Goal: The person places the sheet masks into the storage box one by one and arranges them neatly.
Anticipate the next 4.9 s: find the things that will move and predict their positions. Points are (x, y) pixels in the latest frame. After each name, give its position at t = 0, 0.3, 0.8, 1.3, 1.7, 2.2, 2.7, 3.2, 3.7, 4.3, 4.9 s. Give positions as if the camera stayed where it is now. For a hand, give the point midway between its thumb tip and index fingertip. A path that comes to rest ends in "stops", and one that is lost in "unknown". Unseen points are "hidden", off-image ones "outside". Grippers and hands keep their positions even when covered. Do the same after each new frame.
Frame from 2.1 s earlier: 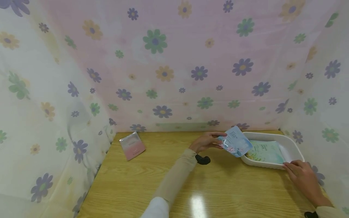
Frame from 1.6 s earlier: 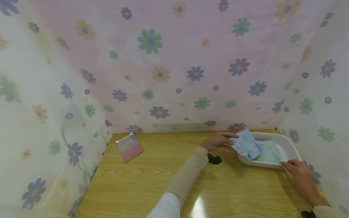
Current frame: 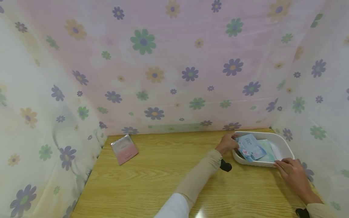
blue floral sheet mask packet: (251, 148) (254, 149) (256, 149) stops
left hand: (243, 142) (244, 141) (244, 145) (252, 146) (247, 145) (231, 146) (217, 147) (197, 147) (178, 146) (155, 151) (138, 154)

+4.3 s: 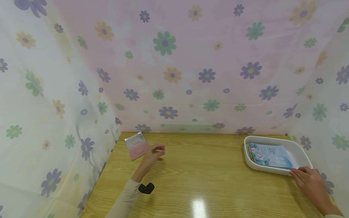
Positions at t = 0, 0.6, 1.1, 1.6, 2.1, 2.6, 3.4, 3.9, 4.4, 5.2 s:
left hand: (168, 149) (151, 151) (142, 152) (135, 155) (135, 156) (135, 156) (136, 152) (137, 152) stops

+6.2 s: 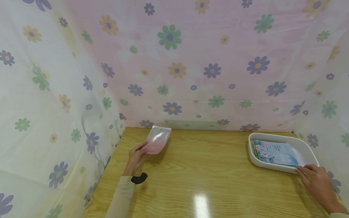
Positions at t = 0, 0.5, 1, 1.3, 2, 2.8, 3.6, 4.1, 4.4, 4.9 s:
pink and silver sheet mask packet: (157, 140) (167, 140) (179, 140) (186, 140) (201, 140) (222, 143) (246, 144) (261, 144) (269, 147) (271, 151)
left hand: (150, 146) (158, 144) (169, 143) (176, 141) (191, 140) (211, 140) (235, 139) (252, 137) (260, 140) (266, 143)

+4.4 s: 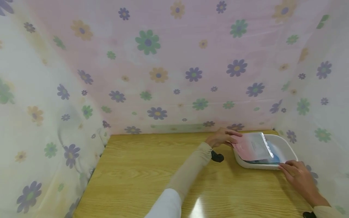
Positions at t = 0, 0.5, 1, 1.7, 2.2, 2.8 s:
pink and silver sheet mask packet: (252, 147) (254, 150) (258, 151) (262, 152) stops
left hand: (244, 139) (249, 142) (249, 144) (249, 148) unknown

